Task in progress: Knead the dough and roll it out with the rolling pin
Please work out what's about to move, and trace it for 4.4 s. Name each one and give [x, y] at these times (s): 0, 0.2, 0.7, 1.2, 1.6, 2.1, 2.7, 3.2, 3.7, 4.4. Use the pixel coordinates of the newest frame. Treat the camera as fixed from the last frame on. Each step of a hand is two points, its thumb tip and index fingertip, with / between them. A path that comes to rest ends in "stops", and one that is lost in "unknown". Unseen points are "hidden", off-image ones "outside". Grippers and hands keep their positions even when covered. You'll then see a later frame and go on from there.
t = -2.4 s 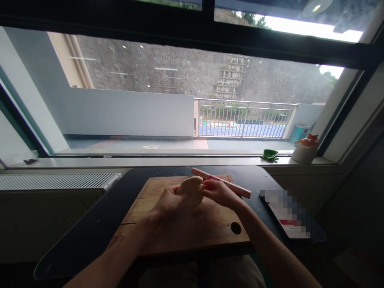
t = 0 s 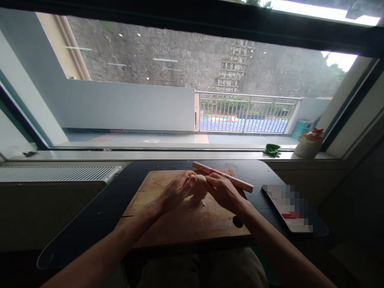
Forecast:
pale dough: [199, 188] [200, 190] [200, 186] [196, 182] [193, 180] [196, 199] stops
wooden rolling pin with red label: [222, 176] [222, 176] [222, 176] [222, 176] [222, 176] [222, 176] [222, 176] [220, 175] [214, 174] [187, 189]
left hand: [195, 178]/[198, 178] [200, 177]/[199, 183] [202, 176]/[203, 178] [192, 168]/[196, 170] [186, 170]/[191, 171] [188, 193]/[187, 192] [188, 195]/[187, 181] [185, 183]/[185, 171] [175, 163]/[177, 156] unknown

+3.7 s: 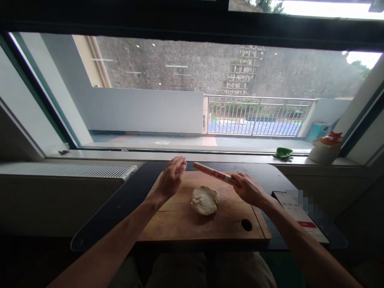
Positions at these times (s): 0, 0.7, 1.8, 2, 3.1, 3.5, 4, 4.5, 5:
wooden rolling pin with red label: [223, 177] [196, 190] [197, 199] [195, 190] [195, 190] [196, 189] [195, 196] [195, 196] [194, 190]
right hand: [236, 185]/[228, 177] [208, 180]/[209, 184] [208, 184]/[210, 183] [205, 175]/[207, 178] [205, 175]/[205, 177] [207, 174]/[208, 174] [207, 180]/[210, 172] [207, 181]/[209, 174] [204, 174]/[207, 169]

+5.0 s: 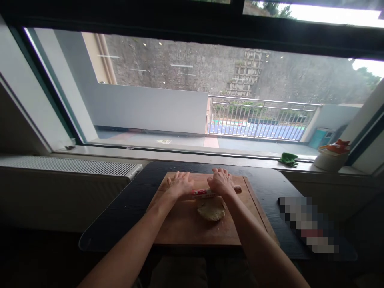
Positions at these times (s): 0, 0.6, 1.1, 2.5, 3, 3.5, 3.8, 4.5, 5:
wooden rolling pin with red label: [201, 192] [201, 193] [204, 197] [202, 194] [203, 200] [202, 192] [204, 199] [204, 199] [200, 188]
left hand: [193, 179]/[189, 173] [191, 178]/[188, 172] [196, 189]/[194, 179] [196, 180]/[193, 171] [198, 193]/[196, 181] [195, 180]/[192, 173] [199, 190]/[195, 179] [204, 193]/[200, 181] [194, 179]/[191, 174]
right hand: [211, 176]/[213, 171] [210, 177]/[212, 176] [212, 184]/[213, 185] [212, 179]/[213, 181] [214, 187]/[214, 190] [208, 174]/[212, 178] [214, 185]/[214, 187] [215, 185]/[214, 186] [203, 173]/[206, 171]

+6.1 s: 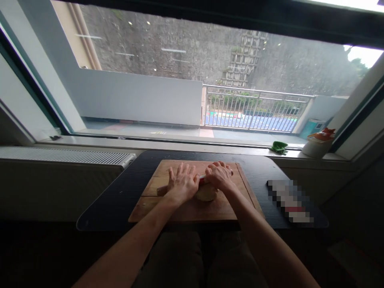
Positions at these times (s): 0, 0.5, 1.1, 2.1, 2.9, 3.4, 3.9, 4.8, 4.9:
wooden rolling pin with red label: [199, 182] [194, 173] [197, 175] [196, 173] [200, 173] [198, 180] [198, 177] [197, 181] [198, 182]
left hand: [198, 174]/[195, 167] [189, 161]/[186, 160] [194, 167]/[193, 164] [192, 162]/[191, 158] [198, 162]/[194, 154] [201, 172]/[200, 169] [200, 165]/[198, 159] [203, 172]/[200, 164] [204, 175]/[201, 166]
right hand: [209, 168]/[209, 171] [201, 161]/[205, 162] [207, 164]/[208, 168] [206, 161]/[208, 162] [213, 161]/[214, 163] [214, 168]/[214, 168] [213, 165]/[213, 167] [213, 172]/[215, 166] [214, 174]/[216, 166]

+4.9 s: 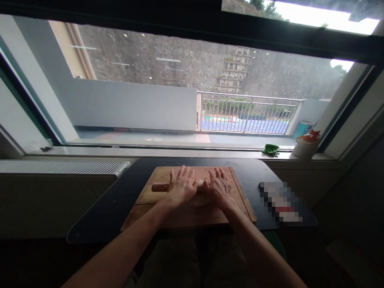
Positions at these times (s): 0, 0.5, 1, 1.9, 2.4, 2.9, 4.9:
wooden rolling pin with red label: [192, 188] [192, 180] [194, 185] [196, 187] [196, 190] [199, 188] [194, 195]
left hand: [197, 180]/[195, 172] [197, 168]/[194, 166] [201, 177]/[197, 174] [198, 178]/[198, 178] [194, 176]/[193, 170] [206, 174]/[205, 169] [200, 184]/[199, 177]
right hand: [207, 179]/[210, 172] [206, 169]/[207, 170] [209, 179]/[209, 181] [210, 195]/[210, 183] [210, 207]/[202, 193] [210, 196]/[209, 189] [206, 208]/[199, 196]

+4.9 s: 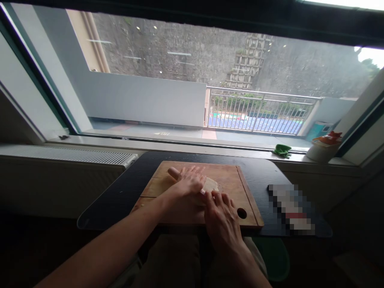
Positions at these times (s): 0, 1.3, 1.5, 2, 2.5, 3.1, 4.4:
wooden rolling pin with red label: [198, 192] [198, 187] [200, 185] [192, 193] [195, 189] [199, 185] [190, 194]
right hand: [210, 206]/[204, 193] [207, 194]/[213, 182] [207, 195]/[212, 183] [197, 211]/[203, 192] [203, 202]/[207, 188] [210, 192]/[211, 186] [204, 199]/[204, 185]

